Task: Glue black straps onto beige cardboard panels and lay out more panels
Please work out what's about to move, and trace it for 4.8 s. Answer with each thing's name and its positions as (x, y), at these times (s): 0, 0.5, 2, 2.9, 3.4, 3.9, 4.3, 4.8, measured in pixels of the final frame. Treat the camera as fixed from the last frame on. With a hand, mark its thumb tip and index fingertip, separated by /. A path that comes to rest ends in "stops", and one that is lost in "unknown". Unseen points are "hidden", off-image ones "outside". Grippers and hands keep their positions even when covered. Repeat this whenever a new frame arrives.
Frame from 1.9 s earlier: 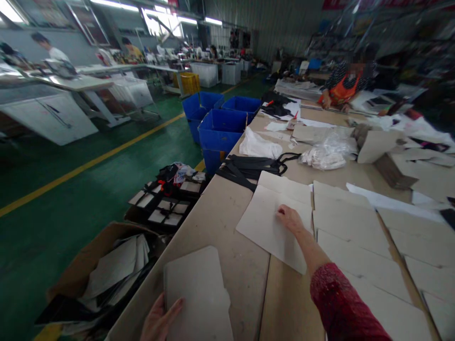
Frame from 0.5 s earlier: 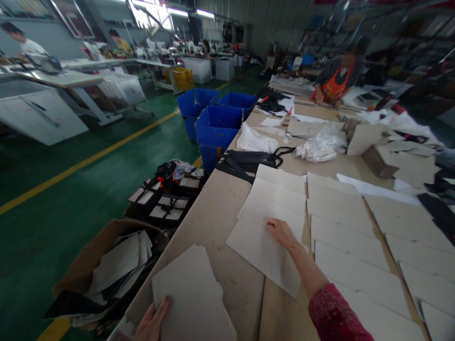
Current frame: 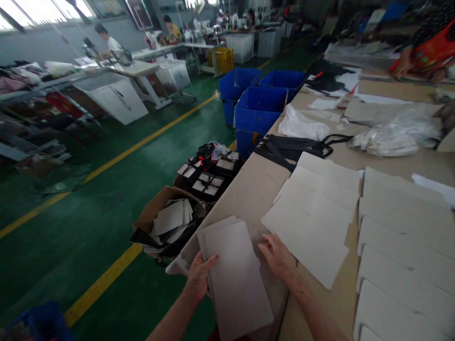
beige cardboard panel: (238, 279) (228, 288) (293, 264) stops
beige cardboard panel: hidden hidden (237, 286) (264, 286) (268, 312) (268, 312) (268, 312) (267, 316)
beige cardboard panel: hidden hidden (188, 256) (178, 270) (191, 276) (208, 268) (229, 222) (231, 220)
left hand: (219, 256)/(215, 247) (211, 248)/(210, 246) (164, 253)/(171, 249) (157, 258)/(163, 252) unknown
right hand: (265, 243)/(263, 237) (255, 265)/(252, 271) (263, 277)/(258, 278) (279, 270)/(273, 260) (218, 307)/(211, 290) (229, 274)/(223, 279) (220, 275)/(219, 274) (256, 308)/(252, 296)

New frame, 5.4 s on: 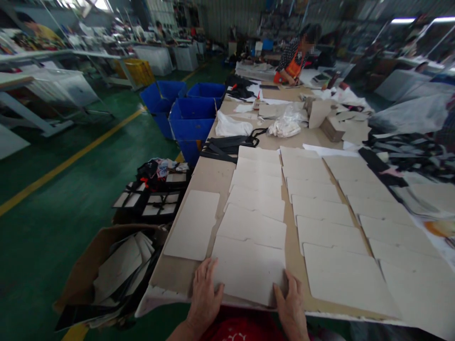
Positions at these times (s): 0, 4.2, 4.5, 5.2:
beige cardboard panel: (248, 270) (245, 259) stops
glue bottle with green nozzle: hidden hidden (251, 284) (218, 241)

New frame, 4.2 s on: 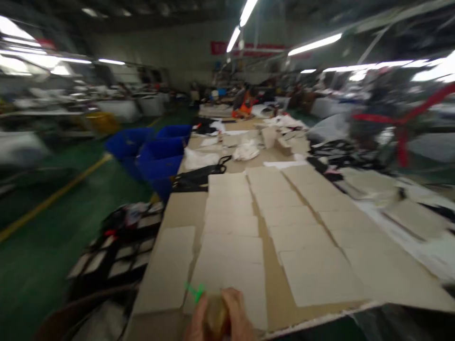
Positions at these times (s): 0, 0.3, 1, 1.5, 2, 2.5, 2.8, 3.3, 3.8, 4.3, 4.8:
glue bottle with green nozzle: hidden (232, 317) (191, 279) (184, 250) (181, 245) (182, 246) (182, 246) (179, 250) (184, 245) (180, 275) (177, 299)

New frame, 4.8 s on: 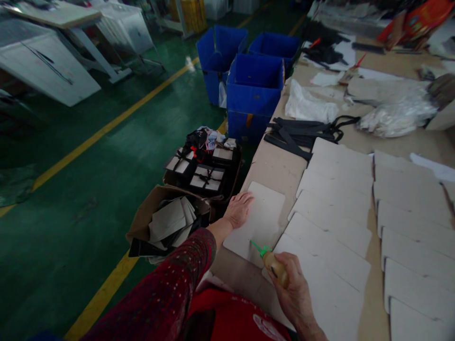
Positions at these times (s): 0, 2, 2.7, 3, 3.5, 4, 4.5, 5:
glue bottle with green nozzle: (276, 268) outside outside outside outside outside (331, 313) (320, 300)
left hand: (249, 208)/(256, 200) outside (306, 317)/(313, 301) (305, 317)/(312, 301) (303, 316)/(311, 301) (305, 317)/(312, 301) (284, 291)/(290, 281) (280, 290)/(288, 279)
right hand: (272, 271)/(274, 260) outside outside outside outside outside (327, 316)/(333, 303) (320, 305)/(322, 291)

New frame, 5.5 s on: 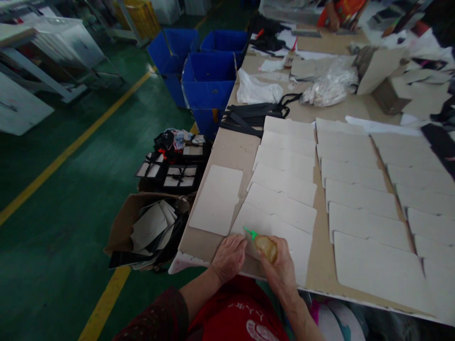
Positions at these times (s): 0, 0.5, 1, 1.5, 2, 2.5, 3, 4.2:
glue bottle with green nozzle: (266, 247) (330, 250) (290, 249) (272, 246) (268, 243) (333, 243) (323, 240) (321, 232)
left hand: (242, 252)/(249, 243) (248, 217)/(254, 213) (238, 225)/(245, 223) (235, 225)/(245, 224) (236, 225)/(244, 224) (242, 210)/(249, 211) (245, 208)/(250, 210) (254, 213)/(253, 209)
right hand: (262, 250)/(268, 240) (327, 250)/(338, 249) (286, 252)/(294, 243) (272, 250)/(273, 239) (266, 247)/(269, 237) (327, 242)/(341, 242) (318, 241)/(327, 235) (317, 232)/(324, 227)

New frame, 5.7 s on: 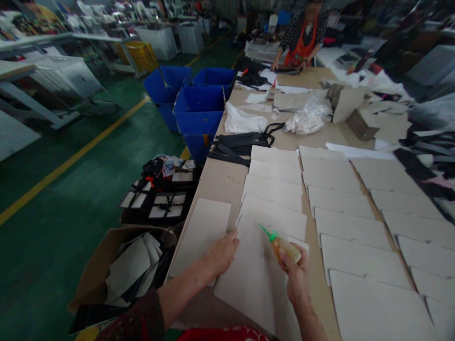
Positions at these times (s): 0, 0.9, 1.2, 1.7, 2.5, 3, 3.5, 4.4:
glue bottle with green nozzle: (287, 250) (313, 243) (318, 244) (289, 227) (272, 222) (270, 217) (311, 208) (308, 205)
left hand: (232, 254)/(239, 246) (235, 225)/(242, 225) (236, 225)/(243, 225) (235, 226)/(244, 222) (237, 226)/(244, 223) (235, 227)/(244, 223) (240, 207)/(248, 201) unknown
right hand: (283, 249)/(290, 246) (310, 243)/(315, 238) (315, 245)/(319, 239) (284, 228)/(293, 223) (272, 223)/(273, 217) (268, 217)/(274, 212) (306, 207)/(315, 206) (305, 205)/(309, 202)

